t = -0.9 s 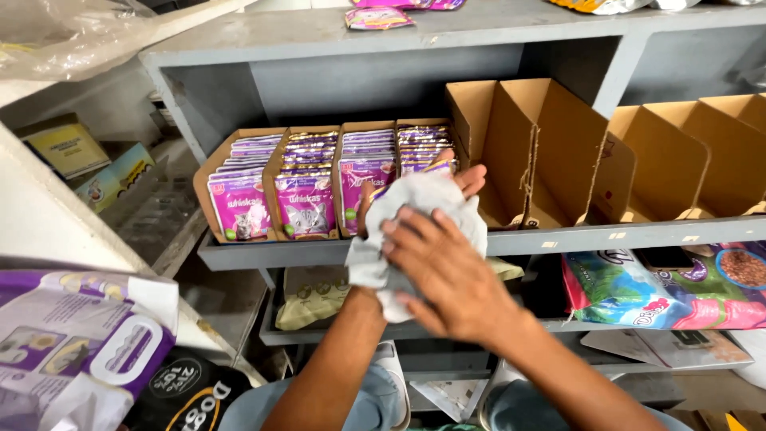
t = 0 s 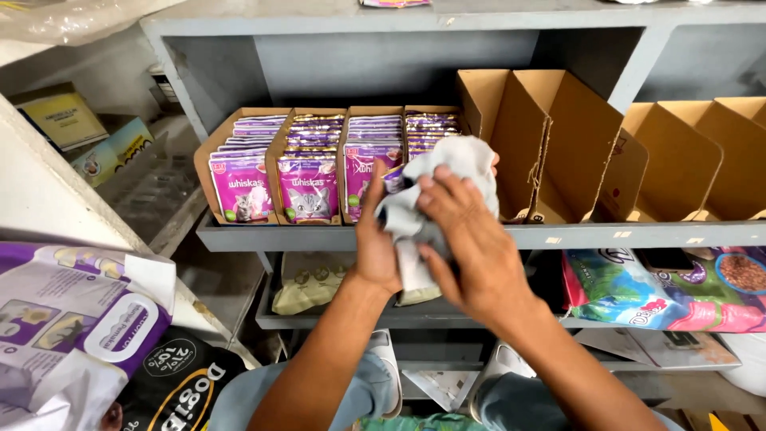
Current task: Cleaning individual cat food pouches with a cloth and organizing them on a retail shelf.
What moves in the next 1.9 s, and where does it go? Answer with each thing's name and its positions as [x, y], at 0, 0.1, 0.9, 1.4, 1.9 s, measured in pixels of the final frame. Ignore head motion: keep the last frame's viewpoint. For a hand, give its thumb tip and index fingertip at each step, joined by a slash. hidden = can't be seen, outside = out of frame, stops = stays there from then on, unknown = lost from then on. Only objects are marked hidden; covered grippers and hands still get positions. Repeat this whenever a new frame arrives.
light grey cloth: [433, 204] [403, 227] [440, 195] [464, 194] [440, 208]
purple cat food pouch: [397, 180] [411, 175] [414, 171] [416, 167] [405, 176]
left hand: [373, 174]/[433, 147] [365, 163]/[457, 148] [396, 177]/[437, 154] [426, 166]/[494, 147] [405, 186]/[444, 177]
right hand: [409, 252]/[413, 203] [388, 280]/[387, 232] [421, 235]/[425, 194] [453, 241]/[463, 195] [438, 241]/[445, 194]

